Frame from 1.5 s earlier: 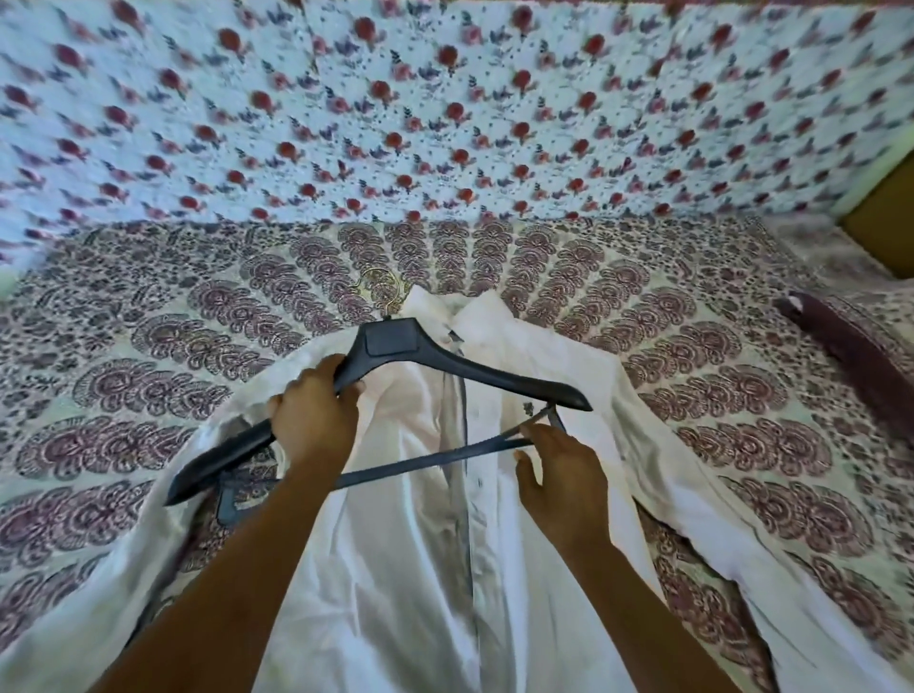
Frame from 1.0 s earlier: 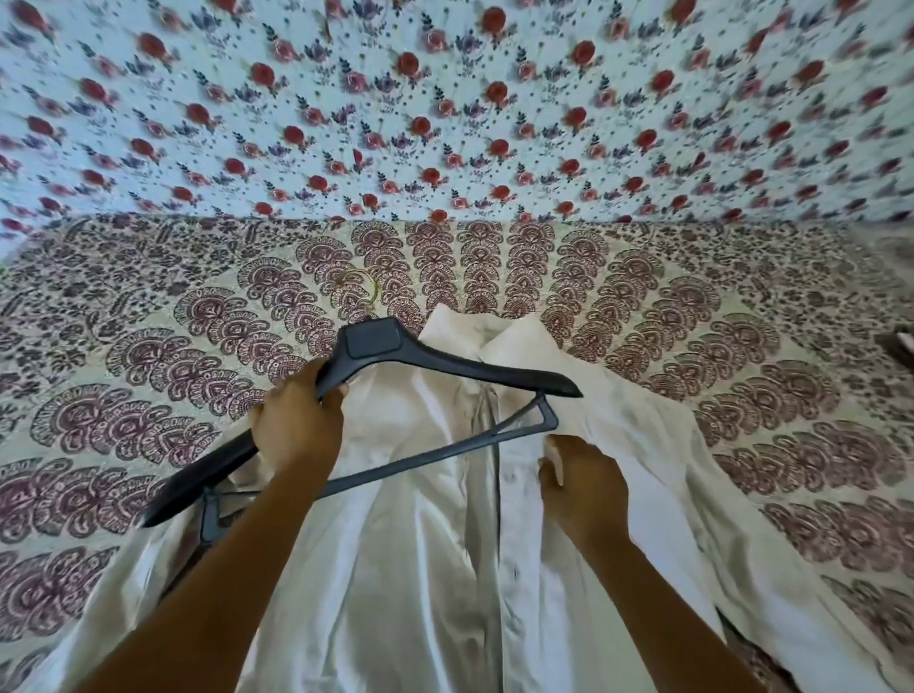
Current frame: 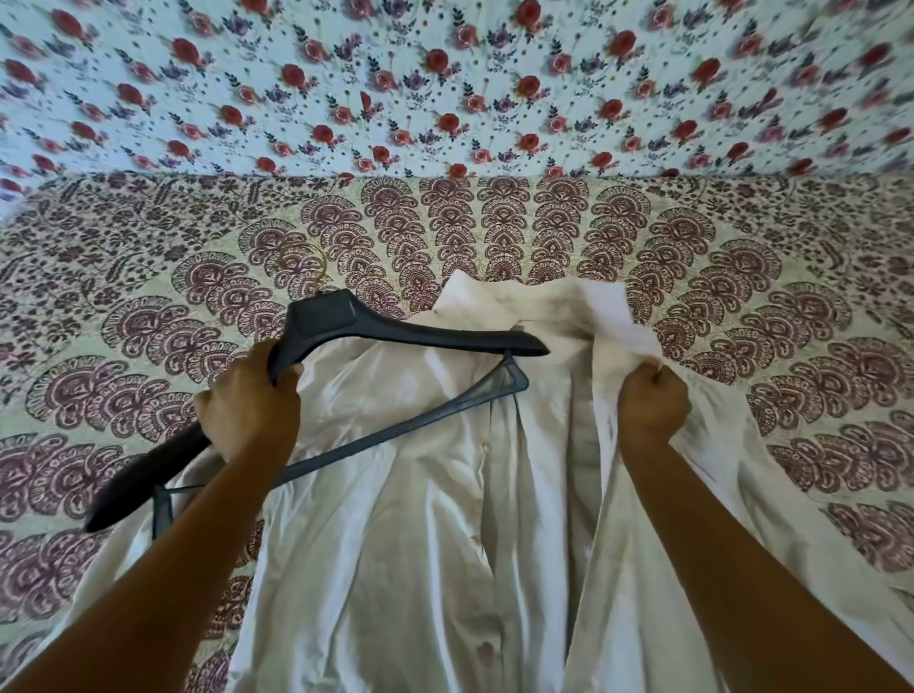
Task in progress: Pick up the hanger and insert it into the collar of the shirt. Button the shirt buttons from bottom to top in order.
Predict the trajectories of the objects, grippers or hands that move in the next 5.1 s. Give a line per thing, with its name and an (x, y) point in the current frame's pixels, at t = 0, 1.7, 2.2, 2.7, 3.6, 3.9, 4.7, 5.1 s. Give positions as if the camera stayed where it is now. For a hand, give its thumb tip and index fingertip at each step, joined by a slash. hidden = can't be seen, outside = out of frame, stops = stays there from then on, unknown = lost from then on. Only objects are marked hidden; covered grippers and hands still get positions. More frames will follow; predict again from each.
black plastic hanger: (326, 317) (536, 296) (544, 290) (535, 305) (520, 295) (524, 308) stops
white button-up shirt: (493, 529) (485, 570) (483, 577) (478, 563) (486, 582) (493, 584) (492, 575) (503, 542)
left hand: (292, 364)/(277, 354) (489, 401)/(466, 382) (413, 339)/(417, 348) (363, 335)/(347, 318) (487, 356)/(490, 334) (494, 508)/(481, 516) (404, 600)/(416, 585) outside/(422, 661)
right hand: (663, 364)/(646, 376) (626, 332)/(630, 326) (627, 330)/(632, 344) (615, 338)/(629, 316) (581, 346)/(589, 321) (540, 514)/(568, 508) outside/(525, 671) outside

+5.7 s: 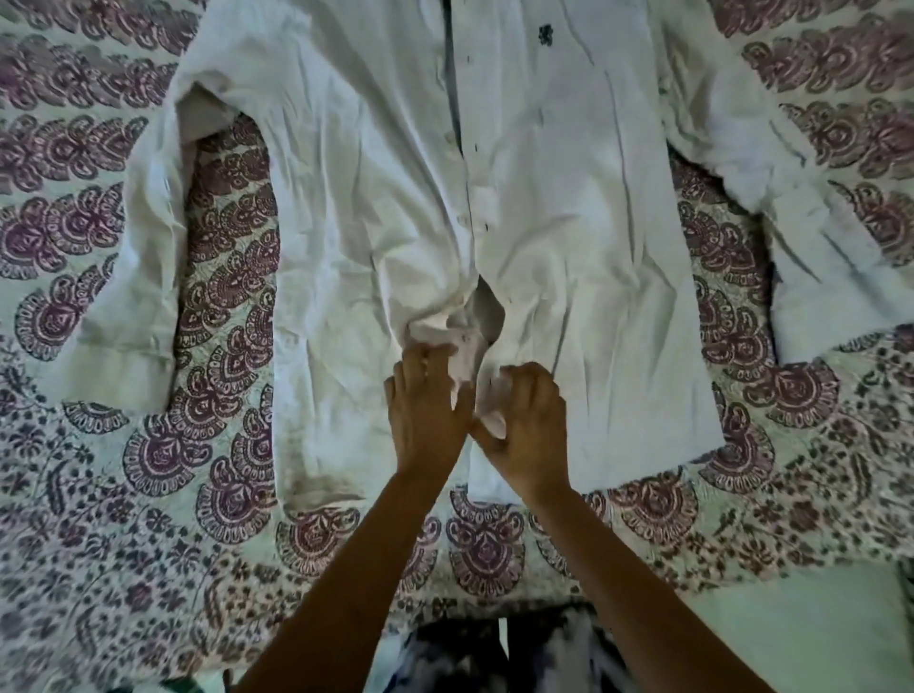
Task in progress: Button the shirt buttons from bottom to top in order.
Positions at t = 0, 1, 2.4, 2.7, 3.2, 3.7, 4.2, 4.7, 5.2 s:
white button-up shirt: (478, 193) (469, 218) (476, 242) stops
left hand: (461, 387)/(451, 358) (408, 514)/(419, 503) (466, 410)/(482, 406) (467, 414)/(487, 411) (486, 401)/(482, 395) (497, 401)/(503, 396) (491, 406)/(499, 396) (499, 391)/(500, 390) (492, 393)/(488, 389)
right hand: (469, 414)/(505, 373) (541, 518)/(540, 508) (502, 406)/(505, 395) (494, 424)/(509, 412) (517, 404)/(520, 412) (526, 420)/(513, 401) (521, 402)/(505, 405) (500, 400)/(499, 399) (504, 399)/(500, 399)

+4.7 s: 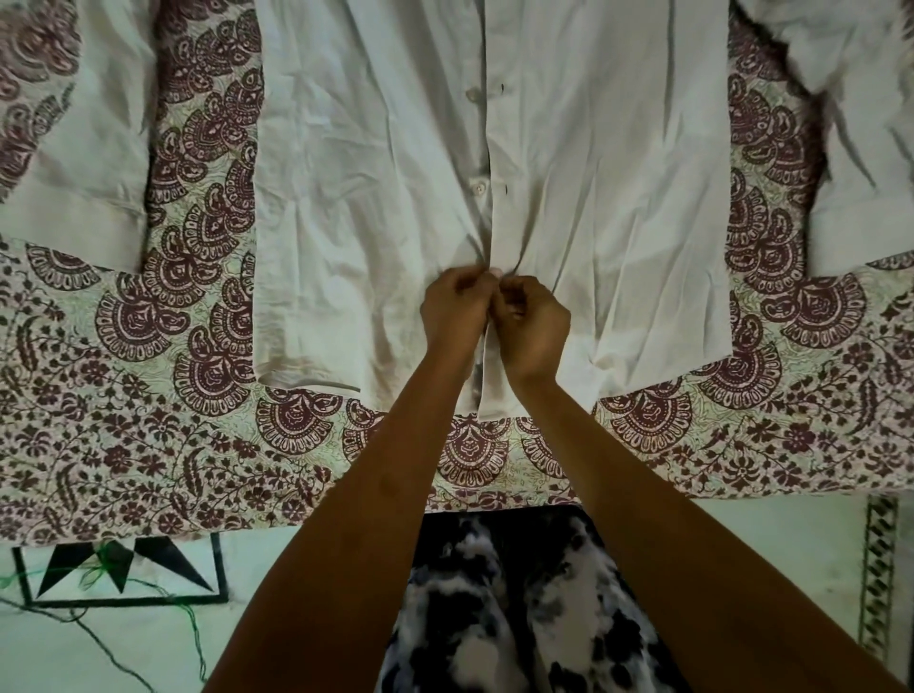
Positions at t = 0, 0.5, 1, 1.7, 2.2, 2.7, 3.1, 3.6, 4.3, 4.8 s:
white button-up shirt: (490, 93) (488, 95) (490, 94) (485, 90) (488, 89) (493, 76) (502, 71) (503, 76) (500, 80) (498, 87)
left hand: (499, 275)/(500, 277) (490, 282)/(487, 279) (487, 279)/(488, 277) (461, 195)/(478, 184) (479, 191)/(477, 192) (483, 189)/(491, 190) (487, 189)/(496, 184) (497, 183)/(502, 180) (495, 187)/(503, 180) (496, 179)/(495, 179)
right hand: (499, 288)/(498, 289) (503, 287)/(499, 288) (507, 292)/(503, 291) (483, 232)/(505, 194) (511, 194)/(507, 191) (508, 196)/(501, 194) (515, 207)/(513, 194) (512, 191)/(509, 192) (516, 198)/(507, 190) (504, 190)/(507, 186)

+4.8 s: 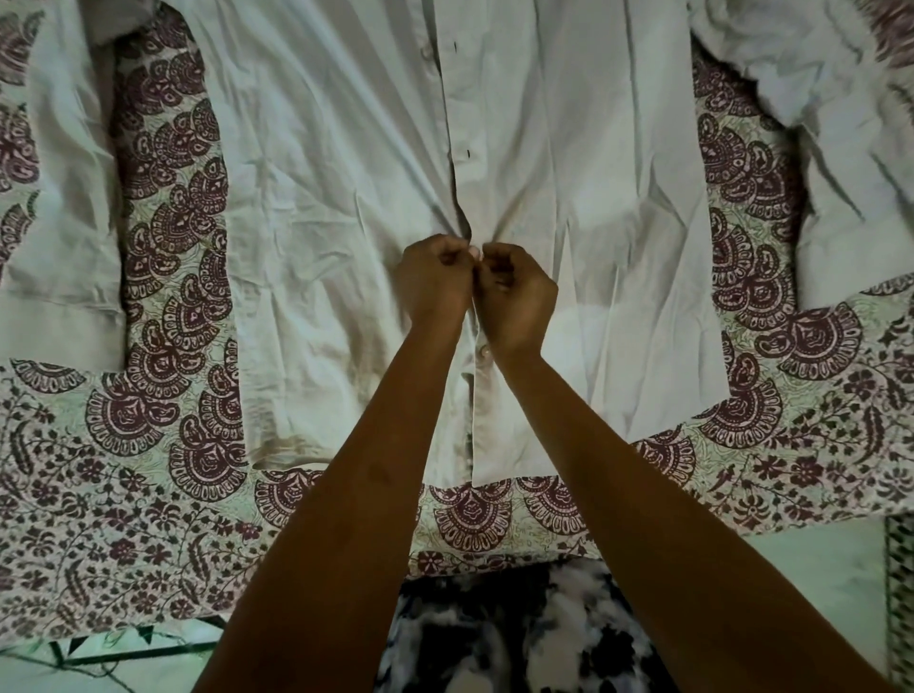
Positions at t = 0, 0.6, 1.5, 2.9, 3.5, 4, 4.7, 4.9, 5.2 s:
white button-up shirt: (463, 157) (464, 155) (463, 151) (474, 150) (477, 147) (469, 152) (463, 142) stops
left hand: (471, 247)/(470, 245) (473, 249)/(478, 242) (455, 242)/(455, 237) (443, 149)/(453, 151) (457, 150)/(469, 141) (456, 166)/(463, 151) (451, 151)/(459, 141) (472, 137)/(465, 140) (464, 144)/(464, 142)
right hand: (480, 257)/(483, 250) (495, 264)/(493, 255) (479, 253)/(475, 258) (494, 162)/(486, 151) (478, 154)/(476, 157) (480, 167)/(468, 160) (469, 160)/(471, 155) (469, 153)/(468, 150) (468, 150)/(468, 150)

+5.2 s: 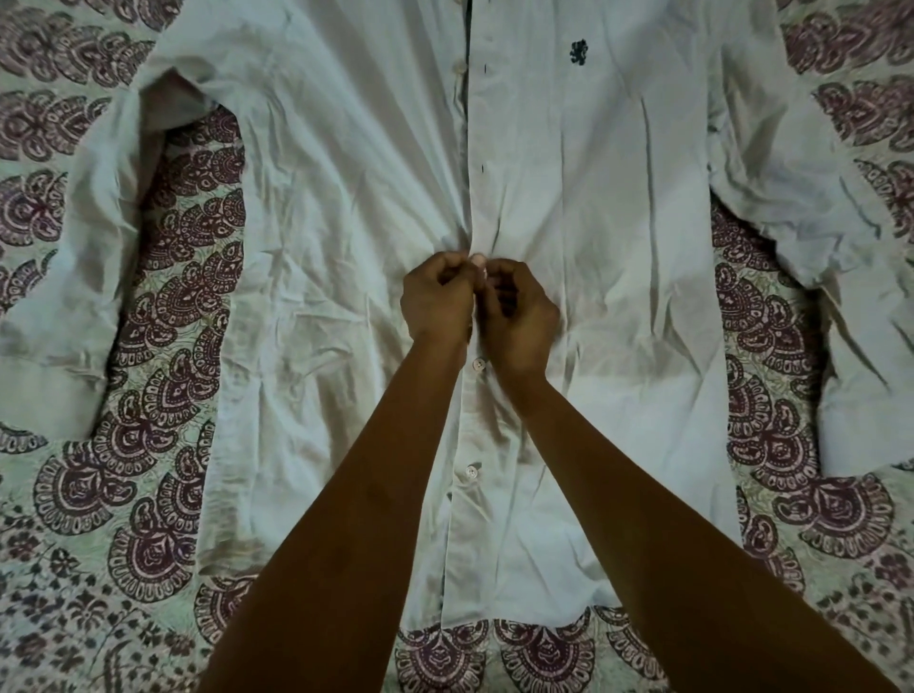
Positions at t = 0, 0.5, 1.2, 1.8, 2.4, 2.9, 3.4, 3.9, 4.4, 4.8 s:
white button-up shirt: (478, 254) (487, 253) (466, 275) (482, 256) (478, 262) (480, 256) (480, 257) (468, 261) (478, 266) (476, 266)
left hand: (480, 262)/(480, 261) (478, 258)/(482, 252) (440, 207)/(454, 190) (481, 143)/(478, 129) (458, 166)/(465, 173) (473, 175)/(485, 166) (468, 179)/(479, 166) (486, 162)/(484, 166) (474, 162)/(479, 171) (460, 149)/(458, 137)
right hand: (483, 269)/(484, 268) (498, 272)/(494, 276) (462, 220)/(493, 186) (504, 178)/(494, 185) (494, 178)/(491, 167) (499, 176)/(490, 171) (487, 179)/(488, 175) (491, 168)/(485, 174) (495, 173)/(486, 178) (489, 152)/(495, 163)

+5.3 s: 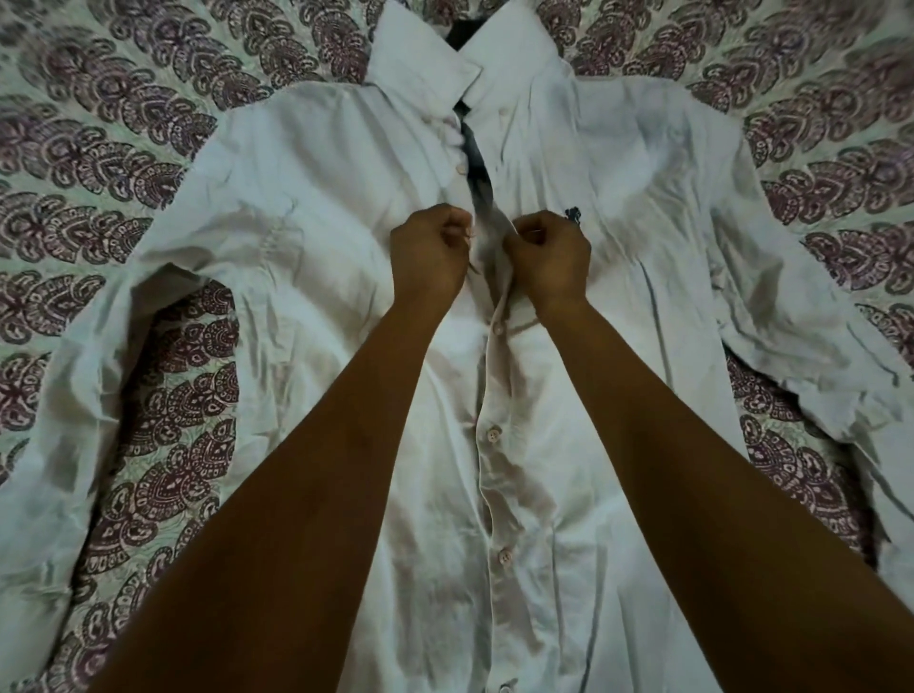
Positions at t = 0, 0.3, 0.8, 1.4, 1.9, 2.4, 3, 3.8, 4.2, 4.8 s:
left hand: (446, 241)/(468, 228) (463, 232)/(470, 231) (480, 217)/(493, 216) (476, 221)/(488, 218) (486, 214)/(487, 218) (478, 215)/(480, 217) (451, 156)/(471, 147) (465, 163)/(473, 161) (469, 148)/(477, 154) (473, 166)/(486, 165)
right hand: (508, 230)/(511, 229) (496, 232)/(490, 237) (493, 229)/(484, 235) (487, 227)/(486, 222) (487, 218)/(485, 221) (493, 222)/(493, 220) (493, 159)/(521, 133) (500, 158)/(510, 161) (499, 177)/(502, 185) (496, 166)/(485, 170)

